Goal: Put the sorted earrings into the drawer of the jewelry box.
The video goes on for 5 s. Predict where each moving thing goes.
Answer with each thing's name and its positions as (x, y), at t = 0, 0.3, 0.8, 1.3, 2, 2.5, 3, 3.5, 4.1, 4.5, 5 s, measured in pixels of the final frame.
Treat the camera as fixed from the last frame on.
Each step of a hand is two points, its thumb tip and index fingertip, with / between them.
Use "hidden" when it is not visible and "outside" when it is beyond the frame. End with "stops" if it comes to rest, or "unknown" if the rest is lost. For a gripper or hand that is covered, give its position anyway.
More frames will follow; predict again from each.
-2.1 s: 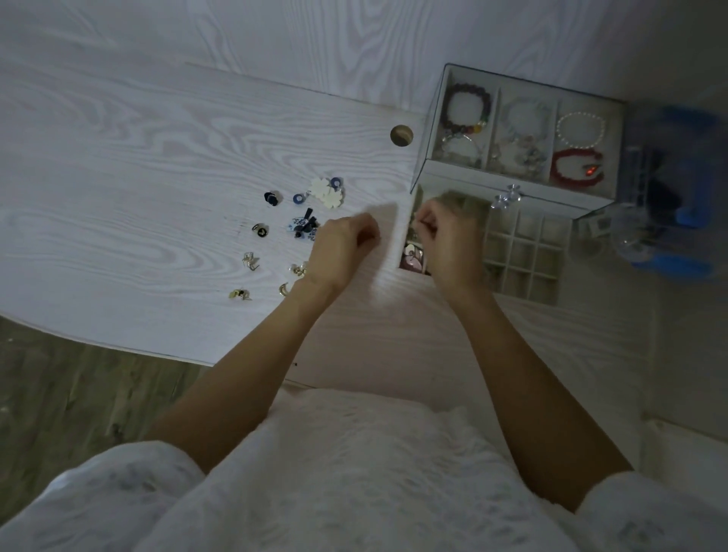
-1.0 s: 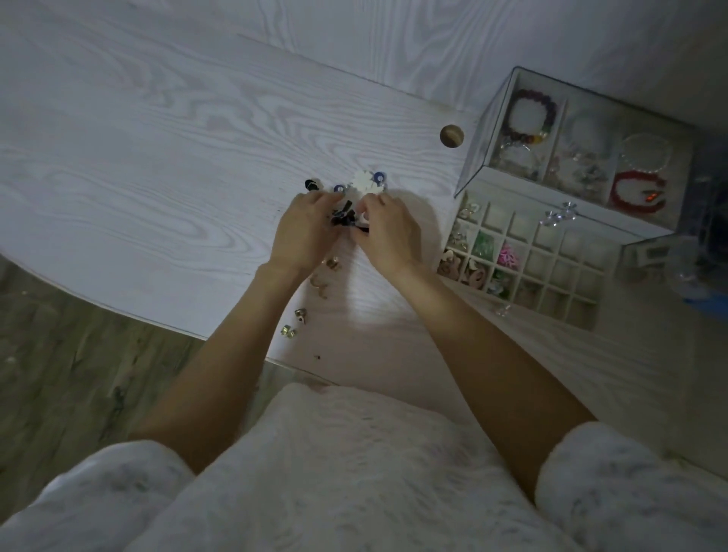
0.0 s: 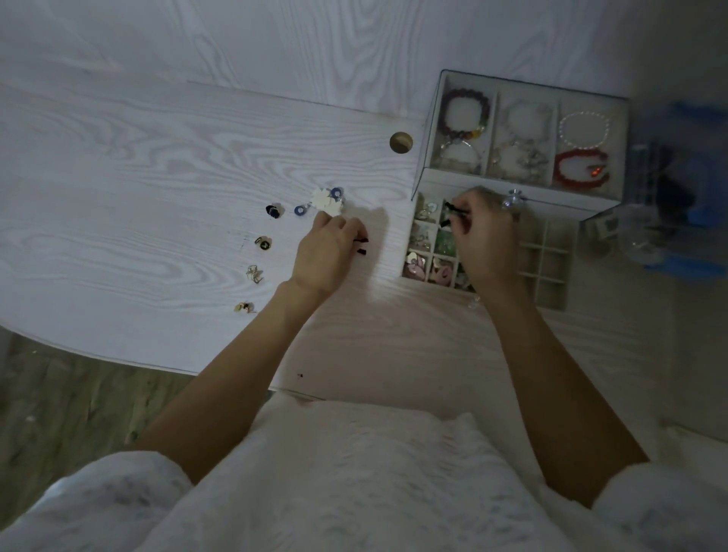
black and blue bow earring: (361, 244) (425, 186) (455, 213) stops
white flower earring with blue stud: (333, 201) (333, 201) (333, 201) (333, 201) (333, 201) (333, 201) (333, 201) (333, 201) (341, 202) (424, 235) (474, 222)
white flower earring with blue stud: (318, 199) (318, 199) (318, 199) (318, 199) (318, 199) (318, 199) (318, 199) (318, 199) (320, 198) (347, 207) (436, 214)
left hand: (356, 239)/(358, 233) (439, 189)/(440, 183) (452, 220)/(458, 208) (426, 220)/(432, 207) (449, 203)/(449, 200) (433, 222)/(442, 213) (430, 230)/(440, 219) (350, 241)/(361, 231) (323, 205)/(324, 193) (353, 206)/(355, 211) (443, 216)/(441, 212)
right hand: (455, 213)/(458, 206) (465, 214)/(463, 210) (476, 232)/(471, 212) (461, 235)/(459, 224) (458, 224)/(460, 223) (460, 227)/(462, 217) (460, 228)/(462, 220) (445, 246)/(436, 240) (343, 204)/(344, 189) (428, 237)/(426, 230) (482, 225)/(483, 227)

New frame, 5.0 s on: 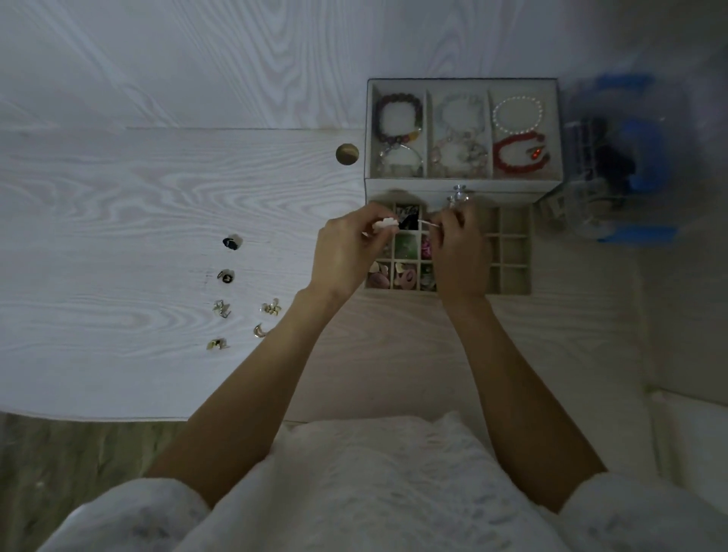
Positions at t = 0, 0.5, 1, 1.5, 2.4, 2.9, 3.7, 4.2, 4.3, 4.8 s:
white flower earring with blue stud: (386, 223) (423, 204) (428, 218) stops
black round stud earrings: (232, 242) (232, 242) (232, 242) (232, 242) (232, 242) (232, 242) (232, 242) (233, 248) (238, 247) (263, 263)
left hand: (393, 224)/(390, 220) (429, 201)/(439, 195) (420, 232)/(419, 211) (422, 232)/(428, 216) (416, 223)/(414, 223) (410, 228)/(416, 224) (221, 271)/(220, 251) (224, 283)/(208, 261) (220, 277)/(212, 261) (222, 274)/(226, 271)
right hand: (438, 225)/(439, 226) (455, 242)/(453, 234) (455, 237)/(452, 228) (450, 234)/(445, 222) (442, 226)/(444, 226) (434, 231)/(428, 208) (296, 268)/(286, 257) (235, 249)/(223, 244) (240, 247)/(233, 245) (278, 265)/(260, 265)

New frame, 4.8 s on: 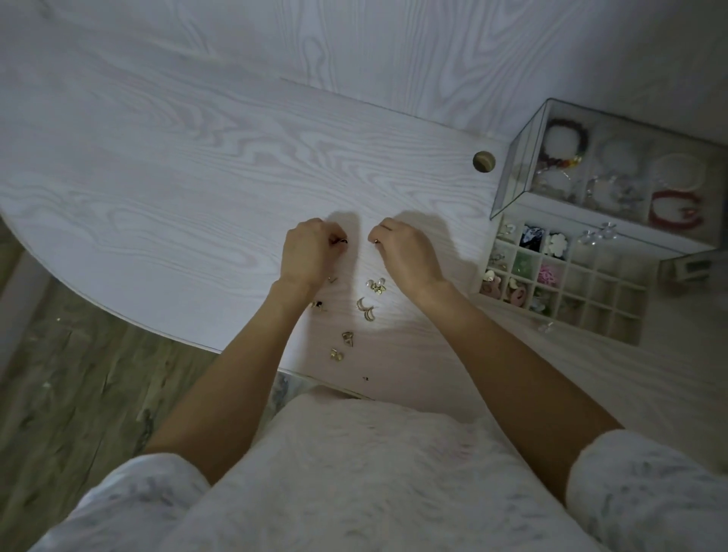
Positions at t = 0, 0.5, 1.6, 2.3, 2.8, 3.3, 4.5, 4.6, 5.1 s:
black round stud earrings: (377, 241) (506, 305) (581, 257) stops
black and gold ring stud earrings: (341, 240) (434, 252) (575, 288) (584, 288) stops
gold and pearl bow earrings: (377, 285) hidden hidden hidden (376, 286) (392, 297) (493, 335) (514, 335) (632, 337)
small gold stud earrings: (337, 355) (337, 355) (337, 355) (337, 355) (337, 355) (333, 353) (468, 301) (489, 300) (611, 285)
left hand: (340, 240)/(343, 238) (435, 257)/(433, 249) (571, 297)/(567, 296) (423, 299)/(425, 295) (338, 359)/(324, 332) (337, 355)/(338, 350) (472, 304)/(468, 298) (492, 303)/(489, 298) (604, 284)/(595, 280)
right hand: (391, 247)/(374, 242) (508, 311)/(503, 303) (588, 258)/(588, 256) (496, 319)/(482, 305) (387, 297)/(369, 274) (401, 303)/(393, 300) (498, 341)/(494, 332) (521, 343)/(516, 333) (634, 341)/(640, 334)

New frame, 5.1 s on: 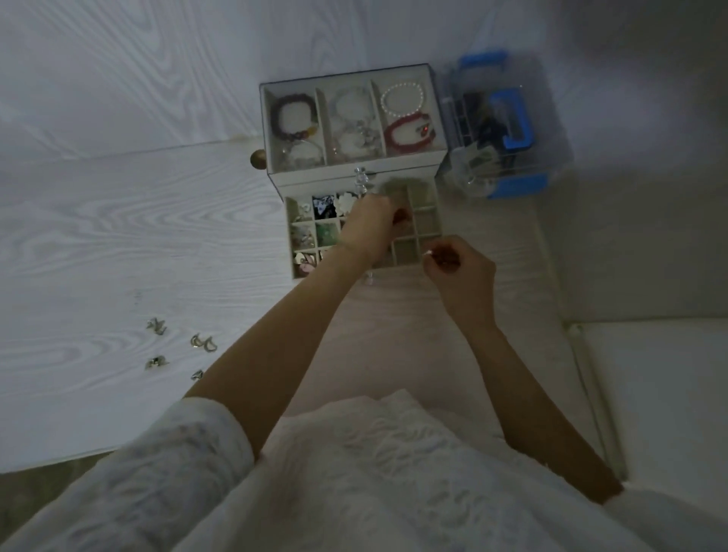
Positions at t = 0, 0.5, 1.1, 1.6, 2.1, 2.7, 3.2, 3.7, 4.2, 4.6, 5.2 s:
gold and pearl bow earrings: (430, 254) (408, 201) (397, 198) stops
gold crescent moon earrings: (202, 343) (202, 343) (202, 343) (201, 343) (199, 343) (221, 330) (258, 323) (431, 290) (457, 246) (428, 242) (427, 250)
gold twisted earrings: (156, 326) (156, 326) (156, 326) (156, 326) (156, 326) (152, 323) (168, 320) (387, 248) (404, 250) stops
left hand: (397, 219)/(394, 218) (377, 258)/(373, 257) (364, 271)/(372, 266) (218, 331)/(224, 317) (155, 338)/(136, 318) (150, 328)/(154, 325) (170, 321)/(172, 320) (383, 259)/(387, 254) (398, 257)/(394, 255) (384, 264)/(391, 265) (380, 268)/(390, 264)
right hand: (427, 257)/(426, 250) (408, 203)/(406, 197) (408, 194)/(403, 192) (285, 322)/(279, 320) (203, 346)/(185, 334) (234, 331)/(218, 331) (266, 322)/(253, 321) (420, 289)/(412, 276) (444, 244)/(438, 231) (428, 244)/(423, 237) (435, 246)/(432, 239)

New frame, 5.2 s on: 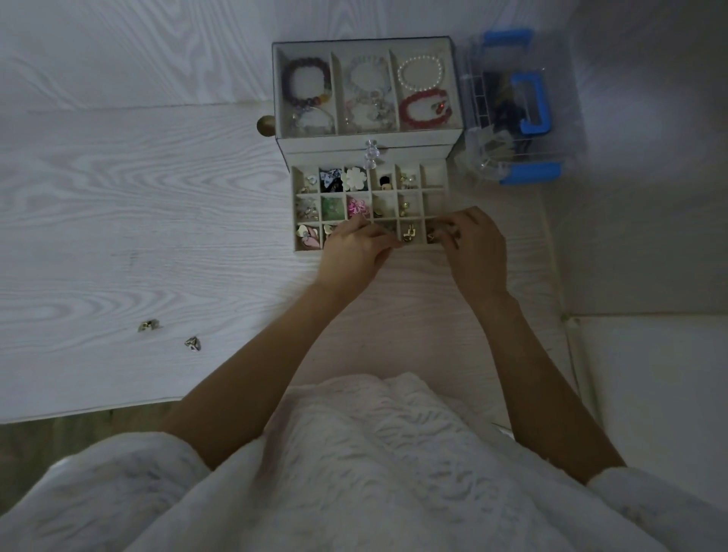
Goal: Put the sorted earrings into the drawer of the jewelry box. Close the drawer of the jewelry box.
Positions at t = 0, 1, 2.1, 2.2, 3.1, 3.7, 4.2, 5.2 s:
dark gold heart-shaped earrings: (192, 343) (192, 339) (366, 271) (408, 238) (429, 209) (429, 209) (429, 209) hidden
gold earrings with black bead: (148, 326) (152, 325) (281, 288) (294, 281) (401, 195) (431, 180) (433, 182) hidden
jewelry box drawer with grid compartments: (372, 207) (372, 207) (372, 207) (372, 207) (372, 207) (372, 207) (372, 207) (366, 165)
left hand: (386, 248)/(396, 245) (157, 329)/(152, 316) (279, 294)/(283, 287) (292, 287)/(295, 283) (397, 199)/(403, 192) (425, 181)/(435, 176) (316, 242)/(312, 216) (300, 163)/(283, 151)
right hand: (443, 230)/(440, 223) (188, 344)/(179, 331) (365, 275)/(362, 271) (407, 241)/(404, 237) (448, 232)/(449, 213) (449, 235)/(450, 213) (425, 270)/(425, 264) (384, 200)/(380, 170)

